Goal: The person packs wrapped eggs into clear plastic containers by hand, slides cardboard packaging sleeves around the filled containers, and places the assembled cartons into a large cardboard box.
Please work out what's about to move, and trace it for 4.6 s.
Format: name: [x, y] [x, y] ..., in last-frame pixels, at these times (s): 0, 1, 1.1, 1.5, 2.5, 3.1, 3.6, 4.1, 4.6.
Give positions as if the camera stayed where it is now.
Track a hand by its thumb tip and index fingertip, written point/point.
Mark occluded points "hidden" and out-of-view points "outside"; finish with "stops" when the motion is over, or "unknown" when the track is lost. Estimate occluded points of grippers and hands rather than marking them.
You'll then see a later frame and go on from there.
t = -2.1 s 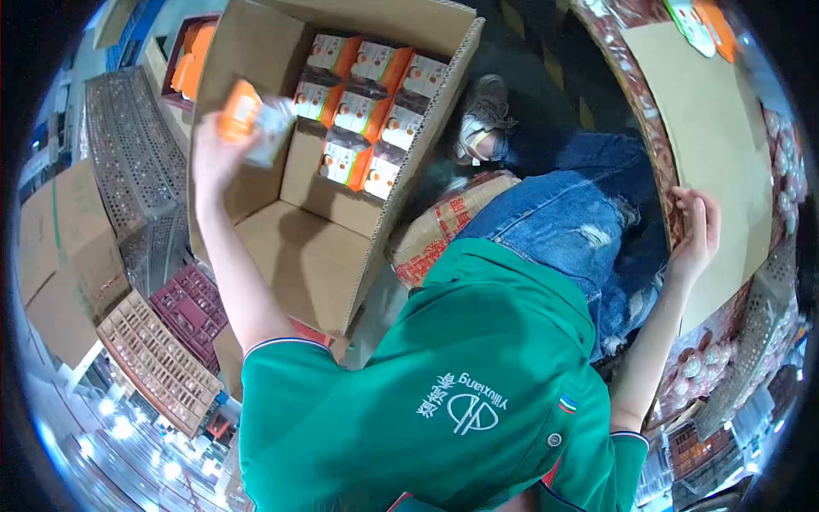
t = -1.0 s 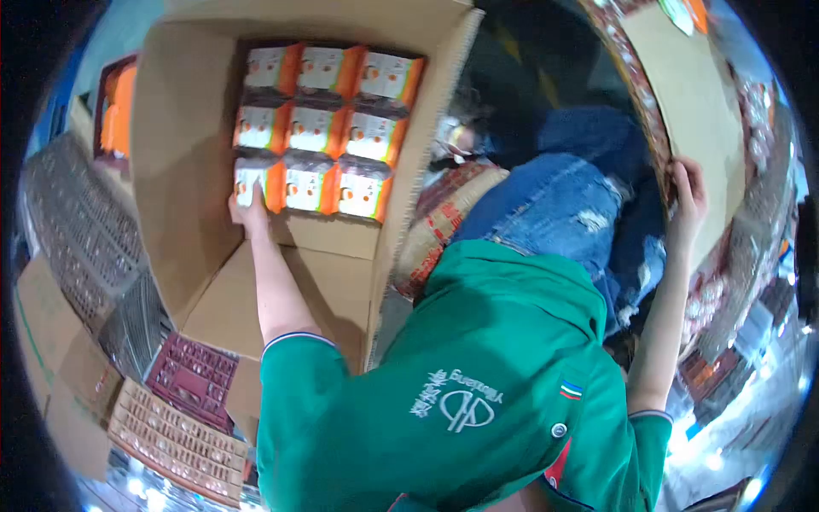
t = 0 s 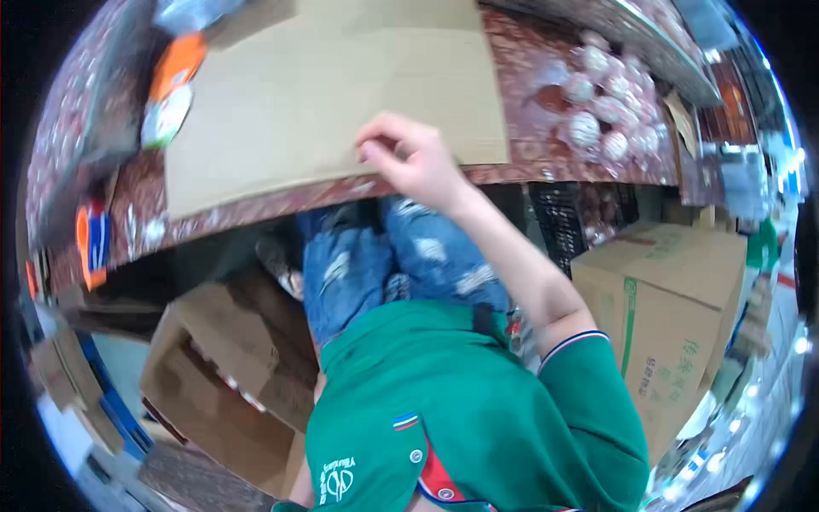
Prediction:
clear plastic egg container: hidden hidden hidden hidden hidden outside hidden [421, 24] [446, 47]
left hand: [333, 351]/[334, 345] [350, 365]/[351, 359] [338, 370]/[339, 363] [294, 274]/[317, 230] [227, 162]/[280, 110] outside unknown
right hand: [363, 150]/[358, 148] [398, 156]/[400, 152] [397, 155]/[398, 151] [396, 146]/[394, 136] [397, 141]/[395, 134] [396, 140]/[395, 133] [399, 139]/[399, 132] [412, 142]/[416, 131] [550, 92]/[573, 69]

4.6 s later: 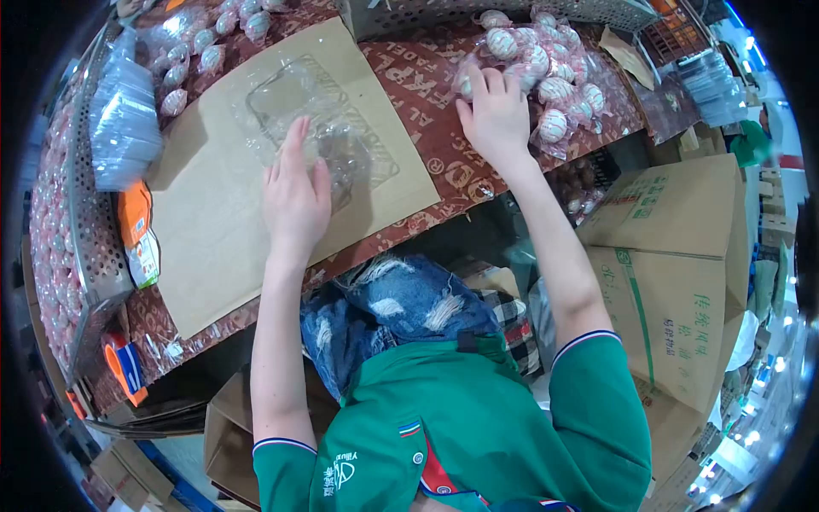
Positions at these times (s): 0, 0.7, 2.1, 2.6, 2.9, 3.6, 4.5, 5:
clear plastic egg container: [320, 134] [306, 147] [250, 160] [250, 155] [215, 160] stops
egg in red-printed wrapper: hidden [417, 80] [316, 134] [316, 134] [336, 136] [257, 186] [257, 196] [259, 212]
egg in red-printed wrapper: hidden [453, 63] [363, 93] [364, 95] [374, 98] [449, 89] [420, 74] [420, 74]
egg in red-printed wrapper: hidden [424, 119] [370, 170] stops
left hand: [315, 163]/[297, 119] [314, 167]/[304, 129] [249, 182]/[235, 154] [247, 175]/[234, 145] [332, 134]/[320, 86] [245, 142]/[255, 137] [210, 173]/[220, 159] [213, 185]/[228, 170]
right hand: [459, 105]/[472, 71] [416, 78]/[442, 58] [361, 184]/[358, 144] [358, 109]/[349, 97] [357, 109]/[353, 97] [422, 56]/[412, 65] [410, 104]/[354, 107] [634, 474]/[603, 468]

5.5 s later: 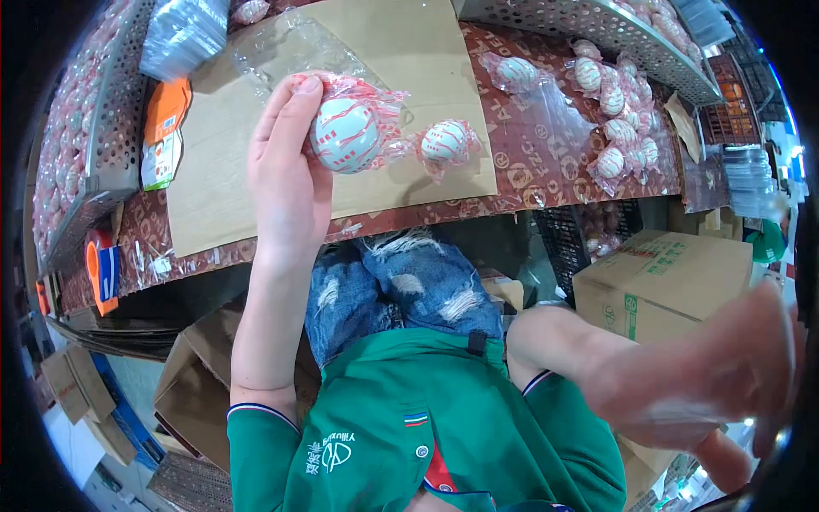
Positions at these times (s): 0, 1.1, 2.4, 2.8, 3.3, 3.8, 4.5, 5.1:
clear plastic egg container: [305, 64] [343, 83] [307, 81] [301, 98] [273, 117] [273, 117] [273, 117] [414, 92]
egg in red-printed wrapper: [344, 133] [417, 140] [345, 77] [349, 59] [323, 79] [292, 126] [268, 127] [429, 86]
egg in red-printed wrapper: [444, 141] [443, 177] [358, 116] [333, 138] [323, 158] [311, 173] [382, 145] [440, 128]
left hand: [303, 88]/[324, 77] [353, 141]/[359, 96] [365, 131]/[335, 88] [339, 157]/[329, 117] [319, 173]/[319, 137] [307, 185]/[300, 147] [297, 179]/[275, 148] [269, 16]/outside
right hand: [726, 477]/[738, 456] [435, 189]/[432, 169] [350, 74]/[347, 56] [339, 75]/[345, 45] [321, 94]/[332, 61] [301, 144]/[282, 123] [253, 159]/[267, 112] [413, 112]/[433, 77]

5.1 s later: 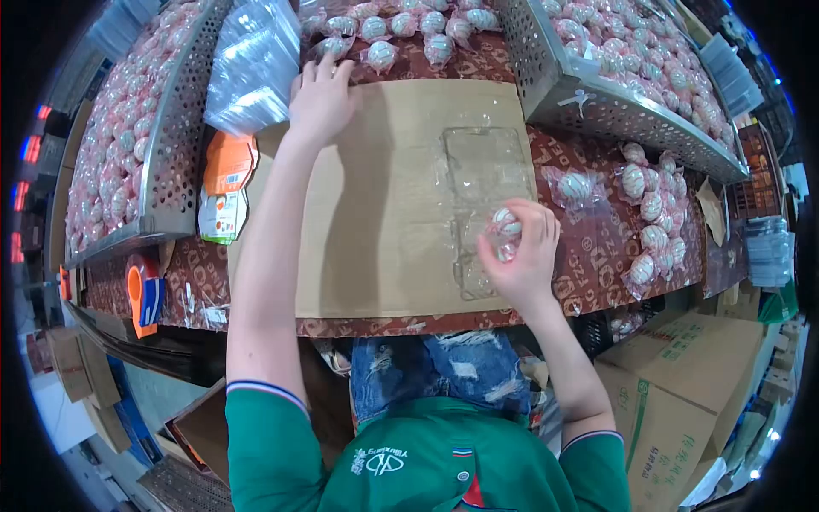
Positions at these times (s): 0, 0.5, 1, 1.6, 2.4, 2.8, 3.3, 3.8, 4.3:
clear plastic egg container: [486, 211] [458, 194] [448, 199] [441, 201] [486, 211] [497, 191] [493, 192] [464, 199] [421, 207]
egg in red-printed wrapper: [507, 223] [473, 209] [466, 218] [459, 224] hidden hidden hidden hidden [430, 227]
egg in red-printed wrapper: [507, 251] [473, 237] hidden hidden hidden hidden hidden hidden [419, 269]
egg in red-printed wrapper: [328, 69] [447, 194] [413, 207] [429, 236] hidden hidden hidden hidden [397, 239]
egg in red-printed wrapper: [380, 55] [380, 55] [380, 55] [380, 55] [380, 55] [365, 54] [430, 240] [396, 254] [380, 265]
left hand: [346, 92]/[350, 70] [438, 182]/[437, 171] [418, 224]/[408, 193] [405, 245]/[416, 228] [399, 123]/[405, 100] [374, 59]/[368, 48] [429, 272]/[439, 241] [402, 267]/[386, 217] [385, 271]/[373, 213]
right hand: [486, 234]/[510, 210] [453, 227]/[479, 195] [448, 229]/[470, 200] [435, 241]/[460, 207] [464, 245]/[454, 219] [454, 228]/[460, 212] [449, 223]/[446, 208] [407, 236]/[411, 219] [429, 210]/[427, 200]

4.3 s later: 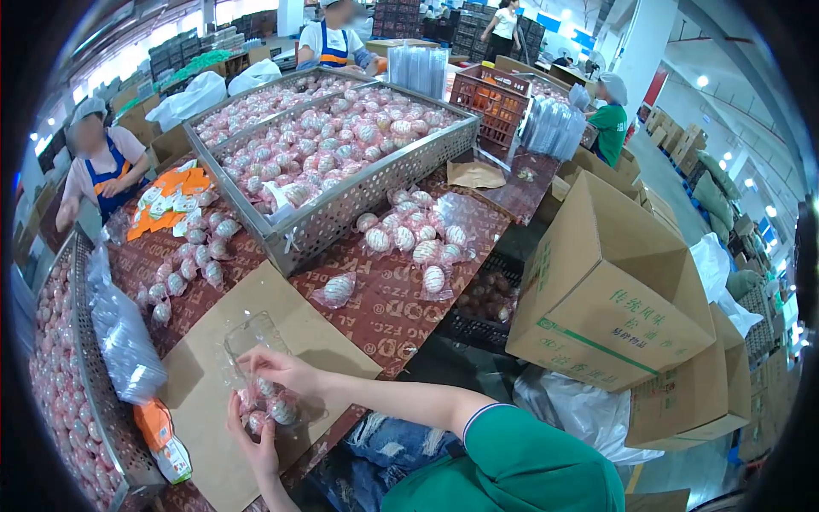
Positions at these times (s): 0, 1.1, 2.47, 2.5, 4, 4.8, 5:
clear plastic egg container: [260, 378] [265, 377] [276, 401] [276, 400] [274, 401] [317, 425] [376, 468]
left hand: [271, 427]/[237, 398] [272, 422]/[240, 396] [272, 431]/[253, 405] [268, 421]/[251, 396] [282, 432]/[278, 406] [317, 436]/[299, 421] [343, 451]/[348, 441]
right hand: [255, 375]/[251, 371] [274, 386]/[264, 376] [298, 420]/[271, 399] [299, 420]/[272, 399] [286, 384]/[291, 393] [314, 384]/[310, 394] [352, 432]/[347, 444]

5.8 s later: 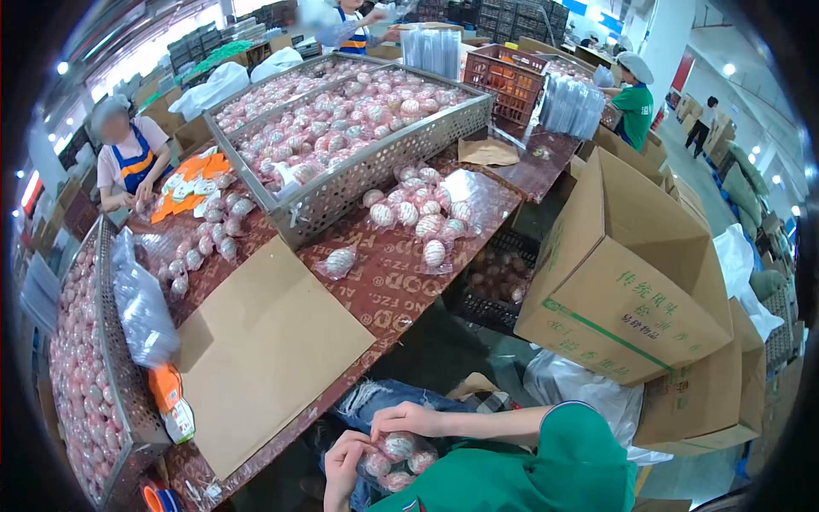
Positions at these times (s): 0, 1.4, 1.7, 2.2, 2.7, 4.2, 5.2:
clear plastic egg container: [398, 460] [302, 360] [273, 335] [262, 333] [279, 324] stops
orange and white cardboard sleeve: [171, 403] [171, 403] [171, 403] [171, 403] [171, 403] [312, 435] [265, 403]
left hand: [360, 445]/[373, 451] outside outside outside [189, 406]/[167, 389] [252, 471]/[250, 457] [234, 414]/[241, 404]
right hand: [380, 426]/[377, 439] [310, 335]/[310, 340] [296, 326]/[302, 307] [270, 357]/[246, 332] [289, 350]/[263, 326] [278, 422]/[268, 412] [263, 417]/[250, 371]

